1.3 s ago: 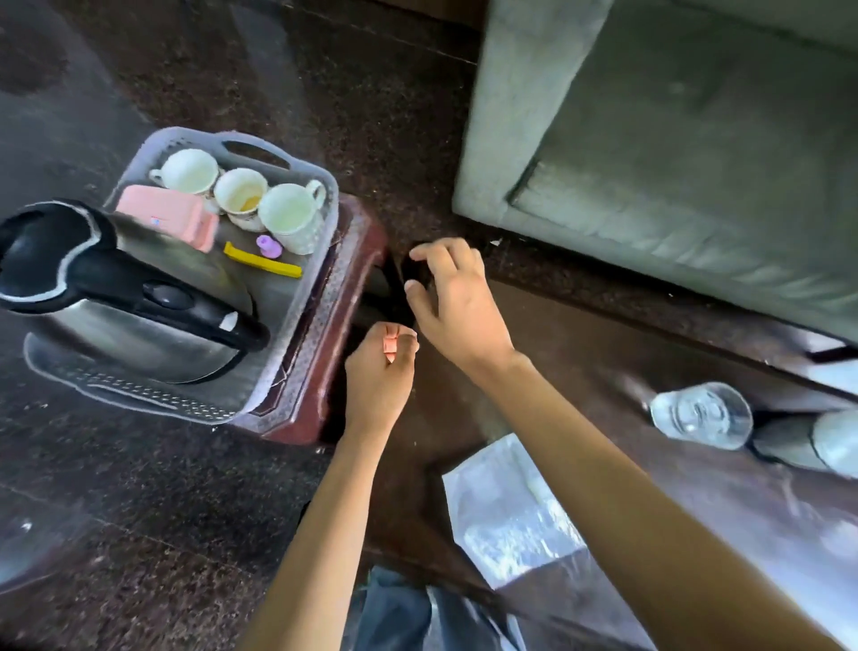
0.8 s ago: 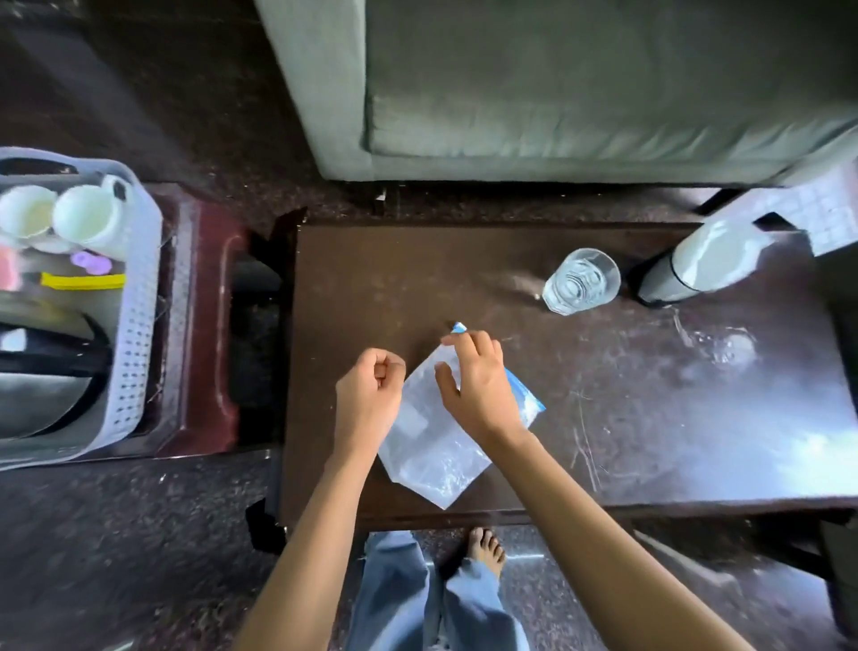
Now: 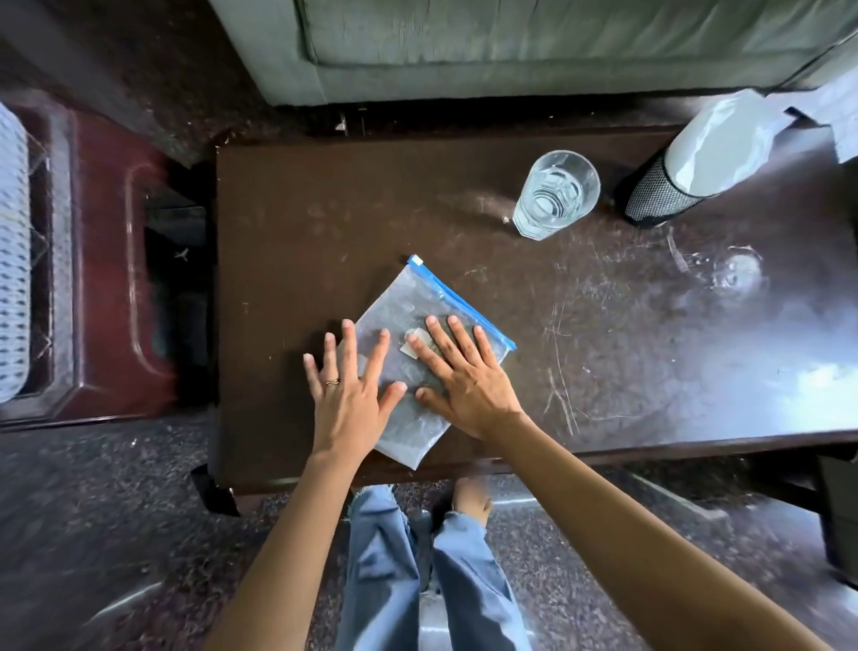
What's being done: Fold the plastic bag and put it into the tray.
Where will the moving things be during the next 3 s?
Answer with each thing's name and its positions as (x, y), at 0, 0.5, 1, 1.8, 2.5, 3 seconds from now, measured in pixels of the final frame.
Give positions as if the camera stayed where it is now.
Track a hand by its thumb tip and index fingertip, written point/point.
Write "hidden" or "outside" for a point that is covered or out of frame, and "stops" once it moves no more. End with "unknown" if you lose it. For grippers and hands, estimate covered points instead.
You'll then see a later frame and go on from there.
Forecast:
clear plastic zip bag with blue seal: (420, 362) (412, 350) (440, 349) (429, 335) outside outside
left hand: (397, 388)/(376, 337) (354, 372)/(341, 376) (440, 318)/(426, 312) (437, 364)/(428, 311) outside outside
right hand: (419, 389)/(419, 337) (421, 388)/(410, 351) (479, 338)/(463, 342) (460, 341)/(469, 342) outside outside

